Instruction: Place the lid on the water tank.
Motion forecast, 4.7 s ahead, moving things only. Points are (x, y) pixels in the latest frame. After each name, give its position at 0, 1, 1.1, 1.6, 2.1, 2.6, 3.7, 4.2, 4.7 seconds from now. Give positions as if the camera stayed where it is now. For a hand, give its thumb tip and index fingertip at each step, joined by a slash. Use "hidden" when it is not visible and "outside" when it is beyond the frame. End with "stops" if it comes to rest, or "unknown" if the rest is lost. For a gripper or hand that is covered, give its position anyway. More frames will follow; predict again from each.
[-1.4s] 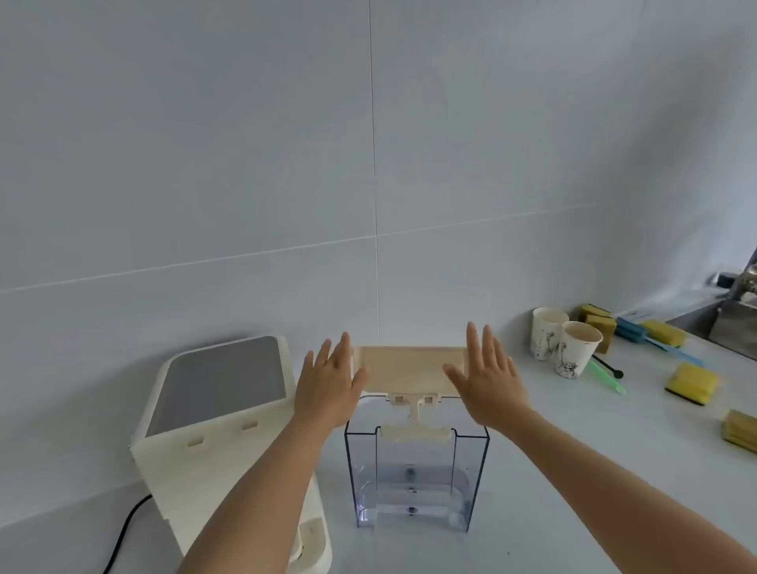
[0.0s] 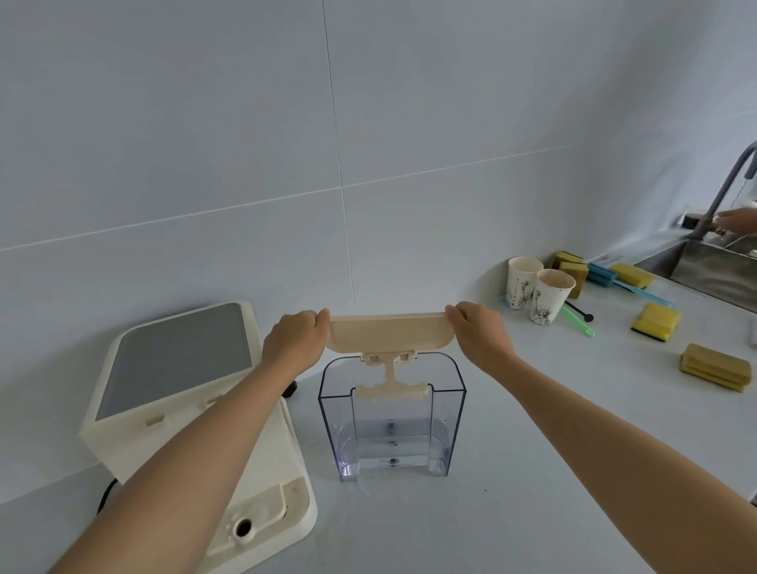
cream water tank lid: (389, 333) (390, 374) (391, 373) (385, 373) (390, 377) (399, 386) (402, 385) (393, 387) (395, 389)
clear plastic water tank: (393, 426) (393, 426) (393, 426) (395, 430) (398, 436) (410, 465) (402, 469) (396, 457) (400, 452)
left hand: (318, 305)/(307, 338) (319, 373)/(310, 386) (323, 370)/(305, 367) (364, 374)/(320, 399) (363, 365)/(316, 379) (384, 353)/(382, 349) (436, 415)/(381, 377) (400, 426)/(369, 370) (362, 429)/(350, 378)
right hand: (451, 306)/(466, 329) (452, 359)/(451, 347) (449, 353)/(452, 338) (409, 357)/(416, 344) (409, 378)/(428, 379) (396, 402)/(422, 411) (368, 352)/(367, 337) (394, 348)/(399, 344) (419, 362)/(432, 363)

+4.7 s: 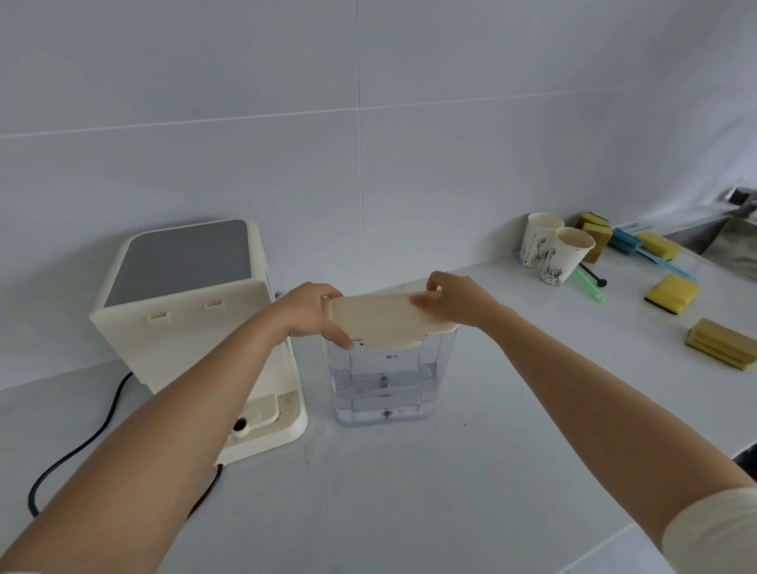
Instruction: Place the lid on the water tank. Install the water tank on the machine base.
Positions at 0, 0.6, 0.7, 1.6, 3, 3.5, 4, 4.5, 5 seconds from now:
cream water tank lid: (389, 318) (388, 318) (389, 318) (367, 313) (175, 265) (186, 289) (197, 312) stops
clear plastic water tank: (387, 375) (385, 376) (386, 376) (367, 376) (191, 349) (199, 364) (209, 379) (212, 384) (212, 386)
left hand: (351, 348)/(347, 303) (358, 371)/(334, 310) (362, 385)/(341, 324) (345, 393)/(318, 358) (152, 378)/(154, 342) (157, 398)/(162, 362) (170, 414)/(164, 386) (173, 416)/(170, 382) (175, 415)/(171, 378)
right hand: (416, 295)/(429, 299) (424, 308)/(444, 282) (422, 338)/(439, 293) (393, 385)/(412, 340) (224, 359)/(242, 302) (231, 372)/(251, 309) (238, 387)/(259, 322) (242, 389)/(261, 330) (243, 397)/(264, 342)

